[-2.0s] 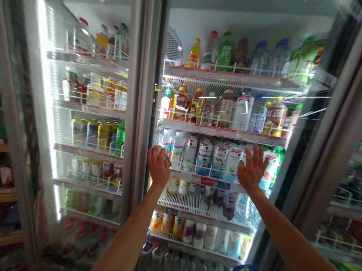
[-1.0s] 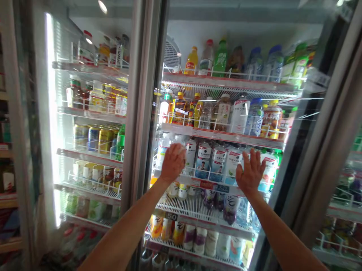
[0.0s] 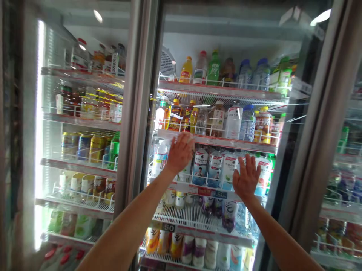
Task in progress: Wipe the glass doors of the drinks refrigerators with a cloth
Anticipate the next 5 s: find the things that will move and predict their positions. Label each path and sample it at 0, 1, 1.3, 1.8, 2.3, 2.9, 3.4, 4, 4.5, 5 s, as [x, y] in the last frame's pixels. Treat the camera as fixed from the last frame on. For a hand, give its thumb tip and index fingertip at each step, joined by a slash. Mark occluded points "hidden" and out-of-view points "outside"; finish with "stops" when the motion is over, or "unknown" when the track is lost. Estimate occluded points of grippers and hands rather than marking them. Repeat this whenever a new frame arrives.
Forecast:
crumpled off-white cloth: [186, 142] [168, 127] [202, 138] [209, 125] [207, 116] [207, 111] [215, 91] [219, 96] [208, 108] [203, 111]
left hand: [191, 150]/[195, 140] [177, 133]/[178, 122] [204, 147]/[210, 139] [211, 135]/[217, 126] [210, 124]/[216, 115] [212, 121]/[218, 112] [221, 97]/[223, 86] [224, 102]/[227, 91] [212, 117]/[216, 106] [207, 121]/[211, 111]

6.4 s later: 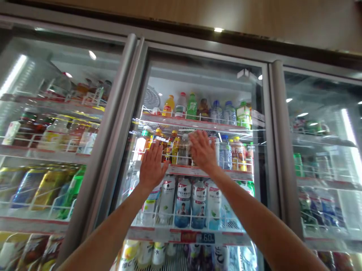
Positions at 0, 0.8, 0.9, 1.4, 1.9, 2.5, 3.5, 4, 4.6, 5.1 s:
crumpled off-white cloth: [197, 139] [252, 154] [234, 152] [254, 167] [254, 183] [247, 192] [251, 224] [261, 228] [241, 206] [247, 200]
left hand: [168, 160]/[163, 145] [168, 160]/[164, 144] [169, 162]/[165, 146] [185, 179]/[184, 162] unknown
right hand: [193, 147]/[190, 136] [249, 153]/[253, 143] [228, 158]/[229, 145] [250, 170]/[255, 158] [250, 185]/[255, 173] [240, 196]/[244, 183] [243, 233]/[247, 216] [253, 234]/[257, 218] [236, 216]/[237, 200] [243, 209]/[244, 193]

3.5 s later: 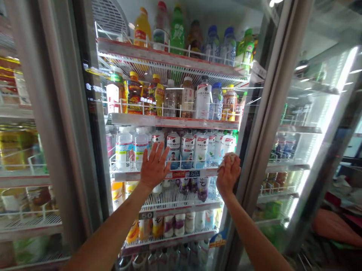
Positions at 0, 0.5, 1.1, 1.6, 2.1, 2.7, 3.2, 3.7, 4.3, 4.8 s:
crumpled off-white cloth: [229, 161] [236, 162] [223, 149] [229, 144] [228, 139] [205, 141] [204, 134] [205, 133] [217, 132] [194, 131]
left hand: [170, 162]/[170, 147] [170, 162]/[169, 147] [170, 161]/[169, 148] [170, 162]/[168, 147] [170, 162]/[169, 147] [169, 148]/[167, 132] [160, 140]/[156, 123] stops
right hand: [222, 167]/[227, 156] [229, 167]/[234, 156] [217, 157]/[221, 144] [224, 151]/[227, 139] [221, 146]/[224, 134] [205, 149]/[200, 139] [205, 145]/[199, 134] [205, 142]/[201, 130] [212, 141]/[211, 129] [192, 140]/[188, 129]

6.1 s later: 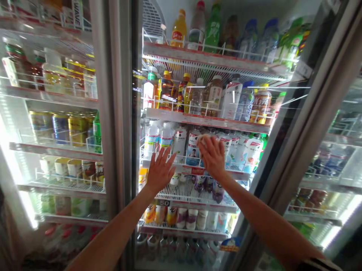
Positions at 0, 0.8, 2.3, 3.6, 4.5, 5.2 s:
crumpled off-white cloth: [205, 142] [202, 142] [207, 145] [271, 160] [248, 163] [267, 160]
left hand: [174, 166]/[176, 154] [175, 151]/[175, 137] [179, 143]/[178, 129] [184, 156]/[184, 143] stops
right hand: [202, 155]/[198, 145] [201, 153]/[195, 144] [207, 156]/[202, 147] [260, 164]/[268, 154] [243, 172]/[242, 161] [256, 165]/[264, 154]

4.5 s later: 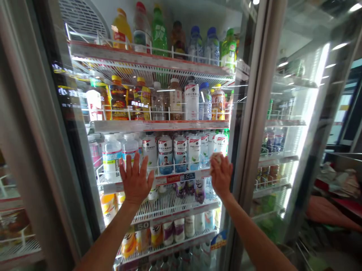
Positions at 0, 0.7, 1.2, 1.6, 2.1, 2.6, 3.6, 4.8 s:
crumpled off-white cloth: [217, 160] [231, 154] [230, 136] [237, 124] [234, 111] [234, 101] [231, 88] [167, 71]
left hand: [153, 171]/[147, 158] [152, 170]/[148, 158] [143, 154]/[138, 138] [146, 137]/[139, 120] [127, 121]/[116, 102] [123, 117]/[111, 97] [123, 117]/[111, 98] [103, 90]/[91, 69]
right hand: [214, 170]/[212, 160] [224, 161]/[228, 149] [225, 143]/[229, 130] [226, 133]/[229, 120] [228, 119]/[237, 103] [227, 108]/[235, 92] [225, 93]/[228, 80] [164, 81]/[158, 66]

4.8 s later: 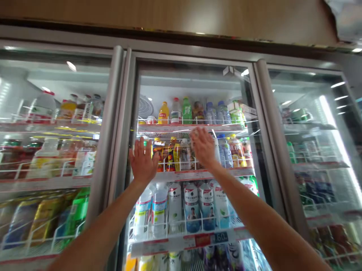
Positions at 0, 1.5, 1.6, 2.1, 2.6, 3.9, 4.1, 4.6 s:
crumpled off-white cloth: [197, 136] [232, 140] [204, 143] [231, 144] [245, 149] [208, 153] [234, 150] [256, 158]
left hand: [156, 154]/[151, 141] [156, 155]/[152, 143] [156, 155]/[152, 143] [156, 155]/[151, 143] [156, 155]/[152, 143] [156, 159]/[151, 147] [173, 174]/[171, 160] [177, 178]/[176, 164]
right hand: [195, 142]/[190, 133] [227, 143]/[227, 134] [203, 150]/[199, 140] [226, 149]/[225, 139] [238, 151]/[238, 141] [208, 164]/[201, 153] [228, 157]/[225, 145] [248, 162]/[249, 151]

